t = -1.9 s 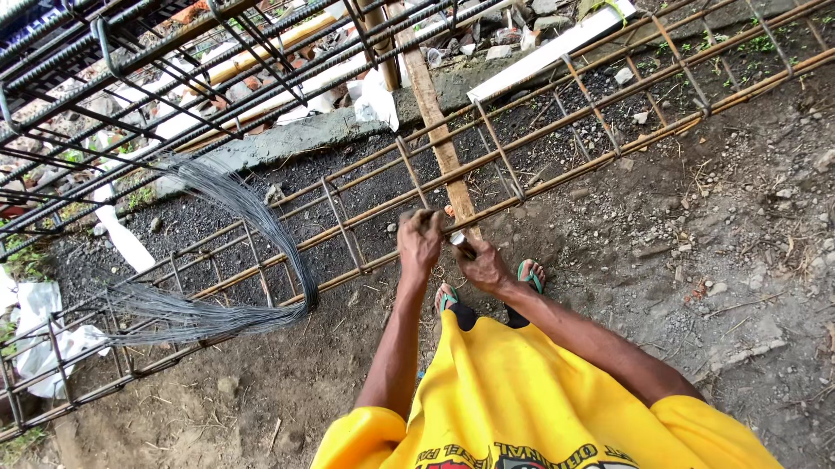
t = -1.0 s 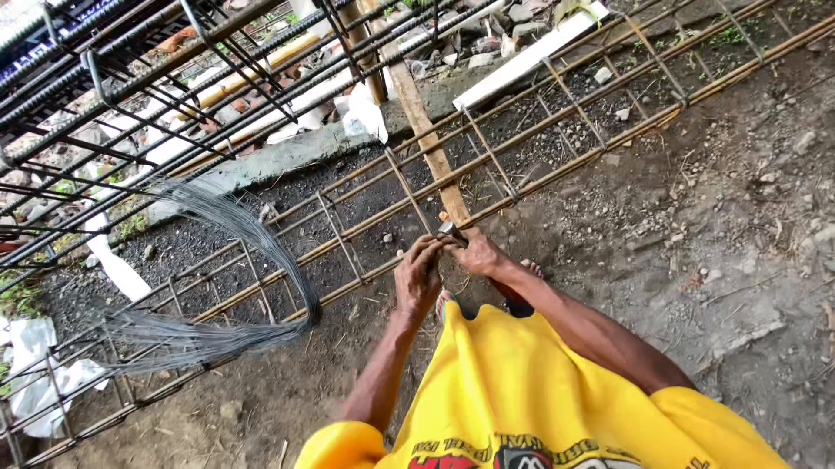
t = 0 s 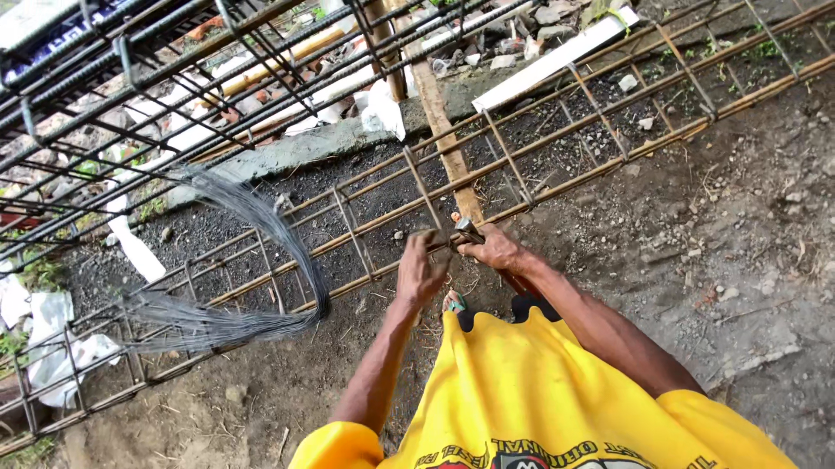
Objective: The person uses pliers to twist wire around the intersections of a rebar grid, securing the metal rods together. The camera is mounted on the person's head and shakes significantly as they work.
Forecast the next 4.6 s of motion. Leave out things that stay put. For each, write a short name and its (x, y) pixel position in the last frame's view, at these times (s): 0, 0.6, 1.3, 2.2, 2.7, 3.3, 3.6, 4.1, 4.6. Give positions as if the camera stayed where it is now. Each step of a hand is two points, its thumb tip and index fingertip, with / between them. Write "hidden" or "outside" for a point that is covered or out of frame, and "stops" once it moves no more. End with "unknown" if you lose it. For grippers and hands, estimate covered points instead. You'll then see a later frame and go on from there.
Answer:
red-handled pliers: (480, 244) (473, 239) (472, 240) (466, 237) (479, 245) (489, 263) (489, 268) (469, 250) (478, 298)
left hand: (445, 254)/(435, 234) (428, 254)/(438, 238) (438, 235)/(437, 224) (439, 231)/(436, 231) (444, 254)/(447, 240) (433, 250)/(446, 250) (444, 248)/(447, 244) stops
right hand: (451, 247)/(461, 249) (451, 248)/(460, 248) (455, 249)/(451, 246) (454, 247)/(455, 246) (447, 249)/(457, 244) (446, 249)/(452, 239) (446, 251)/(463, 246) (455, 244)/(460, 248) (436, 271)/(455, 272)

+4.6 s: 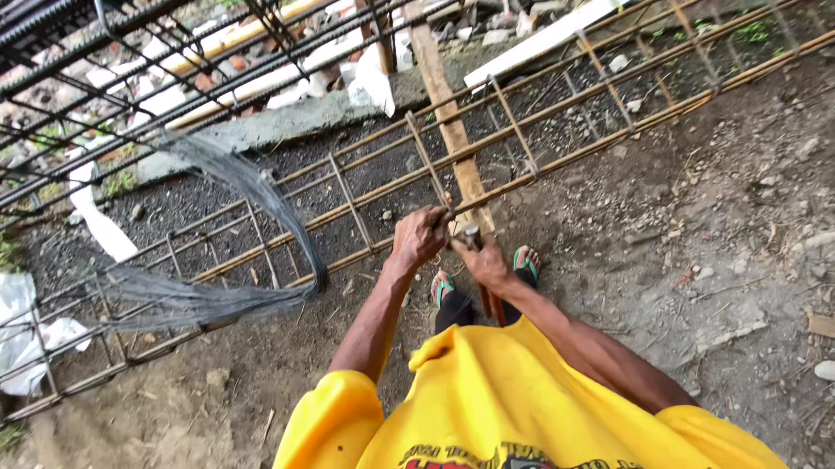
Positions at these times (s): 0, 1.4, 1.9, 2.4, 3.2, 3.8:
red-handled pliers: (483, 271) (512, 247) (507, 258) (498, 276) (479, 253) (470, 255)
left hand: (449, 218)/(448, 217) (459, 233)/(463, 228) (463, 238)/(465, 236) (483, 216)/(497, 223) (492, 241)/(489, 242) (486, 242)/(477, 236)
right hand: (440, 243)/(458, 244) (498, 270)/(490, 210) (489, 262)/(493, 259) (494, 292)/(503, 291) (484, 297)/(482, 290) (472, 283)/(471, 267)

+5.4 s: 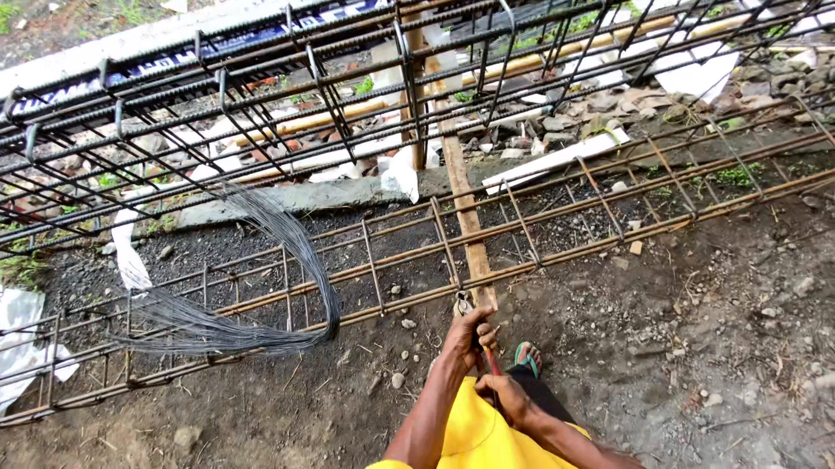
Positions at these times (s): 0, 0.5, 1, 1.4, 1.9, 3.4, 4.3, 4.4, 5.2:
red-handled pliers: (483, 341) (506, 341) (484, 372) (536, 337) (496, 323) (474, 344) (577, 357) (582, 358) (503, 379)
thin strand of tie wire: hidden hidden (487, 305) (493, 312) (474, 303) (432, 269) hidden hidden (465, 354)
left hand: (491, 309)/(486, 314) (484, 307)/(500, 315) (474, 294)/(497, 300) (476, 305)/(492, 305) (474, 300)/(489, 285) (397, 245)/(421, 241) (343, 304)/(366, 301) (365, 317)/(386, 315) (447, 333)/(465, 338)
right hand: (477, 384)/(489, 394) (494, 382)/(509, 392) (509, 393)/(497, 377) (520, 345)/(516, 349) (474, 328)/(468, 337) (473, 336)/(455, 332) (562, 356)/(547, 342) (565, 365)/(552, 343) (503, 385)/(486, 374)

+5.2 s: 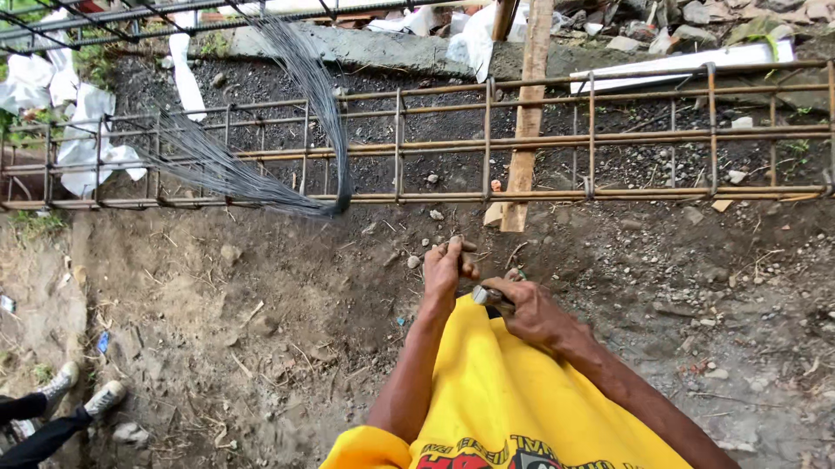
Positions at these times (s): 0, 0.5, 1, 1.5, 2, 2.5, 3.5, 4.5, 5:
red-handled pliers: (498, 301) (460, 265) (419, 227) (415, 218) (409, 211) (404, 212) (415, 232) (411, 227) (414, 209)
thin strand of tie wire: (470, 264) (430, 228) (395, 196) (400, 195) (396, 186) (393, 186) (396, 201) stops
left hand: (458, 239)/(474, 249) (375, 199)/(378, 185) (395, 181)/(393, 174) (404, 191)/(402, 184) (389, 189)/(397, 182) (393, 186)/(396, 177) (389, 207)/(394, 199) (401, 188)/(397, 198) (404, 203)/(397, 209)
right hand: (496, 306)/(483, 290) (458, 271)/(450, 258) (404, 232)/(409, 208) (408, 220)/(407, 217) (403, 215)/(400, 217) (403, 220)/(400, 204) (405, 217)/(404, 213) (397, 208)/(393, 214) (406, 216)/(404, 215)

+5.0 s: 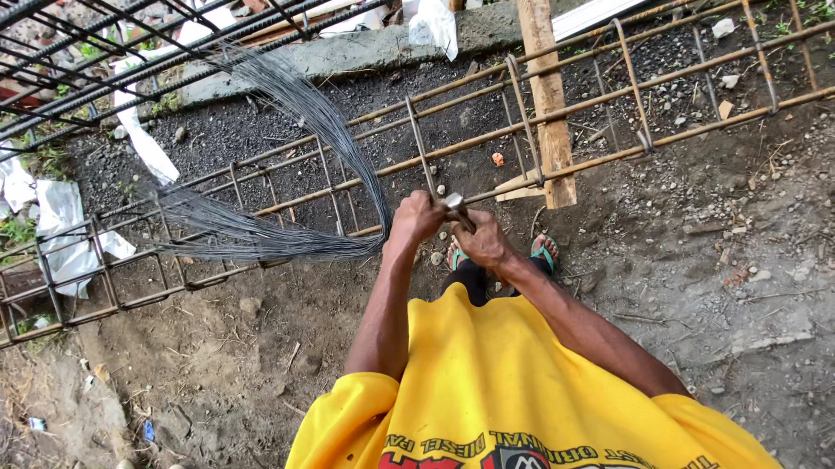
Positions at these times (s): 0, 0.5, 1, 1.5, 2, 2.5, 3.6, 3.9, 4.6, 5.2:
red-handled pliers: (461, 215) (437, 227) (442, 226) (459, 273) (434, 260) (505, 274) (473, 277) (468, 272) (480, 280) (484, 268)
thin strand of tie wire: (437, 208) (438, 213) (438, 218) (439, 223) (433, 227) (434, 225) (438, 230) (439, 226) hidden hidden
left hand: (446, 211)/(437, 219) (436, 204)/(431, 209) (440, 207)/(438, 212) (445, 206)/(442, 217) (442, 204)/(440, 213) (442, 241)/(434, 237) (465, 244)/(435, 239) (463, 213)/(463, 231) (464, 216)/(463, 237) (478, 212)/(457, 238)
right hand: (456, 224)/(451, 224) (419, 227)/(440, 221) (435, 233)/(446, 224) (437, 252)/(436, 259) (428, 261)/(425, 244) (481, 262)/(479, 257) (448, 264)/(446, 253) (465, 290)/(465, 255) (474, 314)/(473, 301) (491, 305)/(504, 285)

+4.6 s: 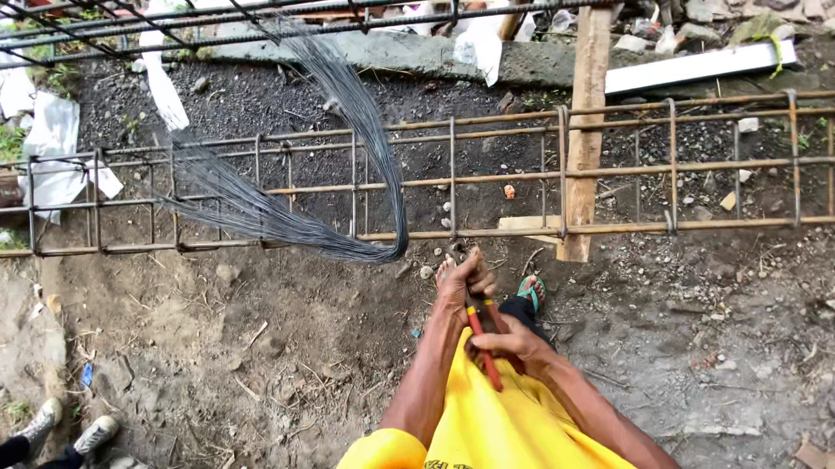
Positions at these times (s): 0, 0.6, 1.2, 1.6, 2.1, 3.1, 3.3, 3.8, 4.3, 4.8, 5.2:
red-handled pliers: (480, 313) (484, 300) (481, 307) (520, 287) (567, 290) (601, 290) (596, 292) (658, 267) (578, 229) (506, 208) (482, 211)
thin strand of tie wire: hidden hidden hidden hidden (546, 254) (569, 273) (589, 262) (615, 248) (529, 196) (460, 154) (454, 165)
left hand: (480, 247)/(473, 267) (492, 244)/(462, 263) (488, 256)/(491, 274) (504, 253)/(502, 246) (551, 261)/(555, 252) (581, 269)/(582, 260) (603, 253)/(605, 252) (604, 224)/(610, 226) (441, 167)/(446, 161) (467, 147)/(455, 174) (458, 157)/(445, 142)
right hand: (467, 345)/(468, 331) (484, 339)/(500, 322) (468, 340)/(472, 335) (514, 321)/(525, 335) (557, 276)/(546, 314) (555, 287)/(571, 288) (598, 297)/(595, 290) (618, 272)/(610, 258) (559, 240)/(561, 247) (486, 205)/(485, 216) (463, 198)/(463, 207)

